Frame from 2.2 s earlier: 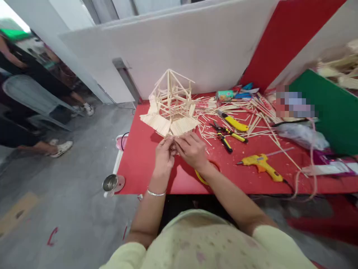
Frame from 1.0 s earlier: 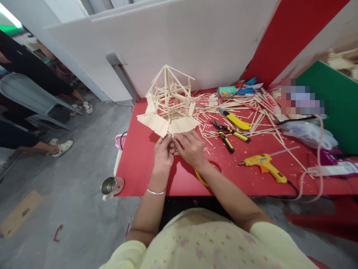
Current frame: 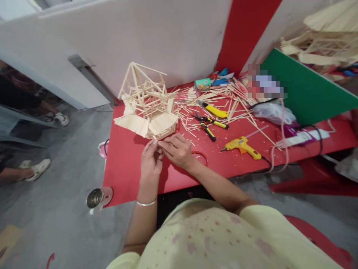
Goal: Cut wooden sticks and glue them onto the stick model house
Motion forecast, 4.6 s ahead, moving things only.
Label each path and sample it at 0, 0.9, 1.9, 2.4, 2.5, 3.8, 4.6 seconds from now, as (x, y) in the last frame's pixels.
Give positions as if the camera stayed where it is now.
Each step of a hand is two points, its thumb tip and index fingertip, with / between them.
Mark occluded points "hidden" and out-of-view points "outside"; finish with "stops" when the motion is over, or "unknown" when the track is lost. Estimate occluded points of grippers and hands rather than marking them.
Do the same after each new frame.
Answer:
yellow utility knife: (215, 111) (215, 111) (214, 103) (209, 149) (208, 151) (198, 155) (198, 158)
short wooden stick piece: (156, 139) (183, 152) (182, 149) (188, 147) (187, 149) (176, 157) (178, 161)
left hand: (158, 141)/(157, 141) (187, 151)/(184, 149) (186, 148)/(185, 150) (193, 148)/(191, 150) (192, 149)/(190, 152) (183, 158)/(181, 162) (181, 162)/(181, 162)
right hand: (163, 148)/(157, 144) (195, 160)/(193, 157) (215, 108)/(218, 101) (212, 156)/(209, 143) (211, 156)/(207, 143) (202, 161)/(197, 150) (203, 163)/(195, 153)

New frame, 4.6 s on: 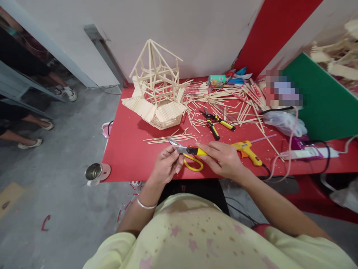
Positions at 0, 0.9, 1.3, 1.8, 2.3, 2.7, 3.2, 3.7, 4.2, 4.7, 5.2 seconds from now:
yellow utility knife: (198, 152) (225, 121) (202, 121) (202, 126) stops
yellow hot glue gun: (246, 150) (246, 150) (246, 150) (246, 150) (244, 148) (237, 131) (213, 124) (197, 109) (154, 88) (150, 86) (150, 86)
short wooden stick piece: (178, 149) (169, 151) (173, 147) (178, 143) (168, 137) (157, 124) (155, 119) stops
left hand: (182, 151)/(181, 152) (175, 157)/(175, 161) (177, 147)/(177, 149) (181, 146)/(180, 142) (170, 140)/(169, 139) (161, 127)/(159, 128) (158, 120)/(158, 125) (158, 121)/(158, 126) stops
right hand: (202, 157)/(196, 145) (226, 123)/(226, 116) (202, 123)/(205, 119) (237, 144)/(238, 135) (248, 155)/(251, 149) (239, 146)/(244, 137) (221, 140)/(223, 130) (201, 130)/(209, 126) (179, 108)/(185, 94) stops

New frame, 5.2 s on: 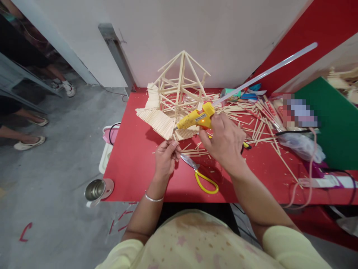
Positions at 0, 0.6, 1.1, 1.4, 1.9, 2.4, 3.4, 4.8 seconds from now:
yellow hot glue gun: (200, 117) (201, 117) (204, 119) (204, 120) (207, 127) (209, 129) (234, 135) (256, 166)
right hand: (204, 128)/(210, 114) (204, 129)/(210, 115) (206, 129)/(212, 116) (206, 131)/(212, 118) (209, 136)/(214, 126) (211, 138)/(216, 128) (219, 146)/(237, 140) (181, 149)/(178, 145)

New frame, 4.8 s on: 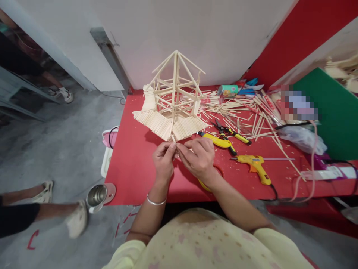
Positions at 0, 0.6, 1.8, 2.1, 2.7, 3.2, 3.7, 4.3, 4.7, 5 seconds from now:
left hand: (175, 144)/(176, 147) (172, 146)/(173, 141) stops
right hand: (180, 150)/(177, 146) (181, 145)/(178, 139) (180, 143)/(177, 134) (179, 143)/(176, 136) (178, 142)/(175, 135) (178, 141)/(174, 134) (180, 141)/(175, 131) (179, 142)/(174, 136) stops

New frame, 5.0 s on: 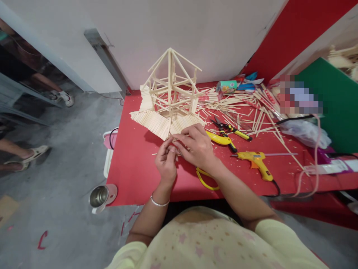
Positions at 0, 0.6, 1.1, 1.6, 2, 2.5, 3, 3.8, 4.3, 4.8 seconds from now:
left hand: (173, 147)/(171, 138) (176, 147)/(169, 135) (176, 148)/(169, 135) (176, 147)/(169, 135) (174, 146)/(171, 142) (182, 154)/(184, 166) (188, 148)/(186, 145) (187, 146)/(186, 151) (187, 148)/(185, 155) (185, 150)/(182, 154)
right hand: (177, 142)/(173, 137) (179, 142)/(175, 138) (179, 143)/(175, 139) (178, 143)/(174, 139) (188, 145)/(184, 141) (205, 156)/(202, 155) (210, 153)/(205, 150) (214, 147)/(208, 142) (210, 149)/(205, 145) (210, 152)/(204, 148)

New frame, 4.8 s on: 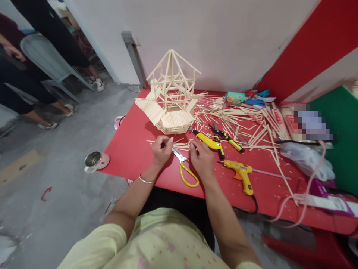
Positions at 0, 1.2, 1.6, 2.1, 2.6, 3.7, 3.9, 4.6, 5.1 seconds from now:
thin wooden stick: hidden hidden (206, 126) (192, 155) (178, 153) (184, 145) (177, 155) (185, 159) (194, 145)
left hand: (171, 139)/(168, 143) (183, 148)/(181, 151) (178, 147)/(170, 156) (176, 155)/(171, 162) (176, 152)/(176, 153) (180, 145)/(181, 144) (179, 153)/(177, 153) (181, 157)/(182, 159) (192, 147)/(195, 148)
right hand: (192, 146)/(189, 142) (206, 132)/(204, 130) (208, 128)/(207, 127) (197, 158)/(198, 156) (183, 156)/(182, 155) (188, 149)/(186, 147) (181, 159)/(179, 157) (197, 161)/(194, 159) (195, 144)/(193, 143)

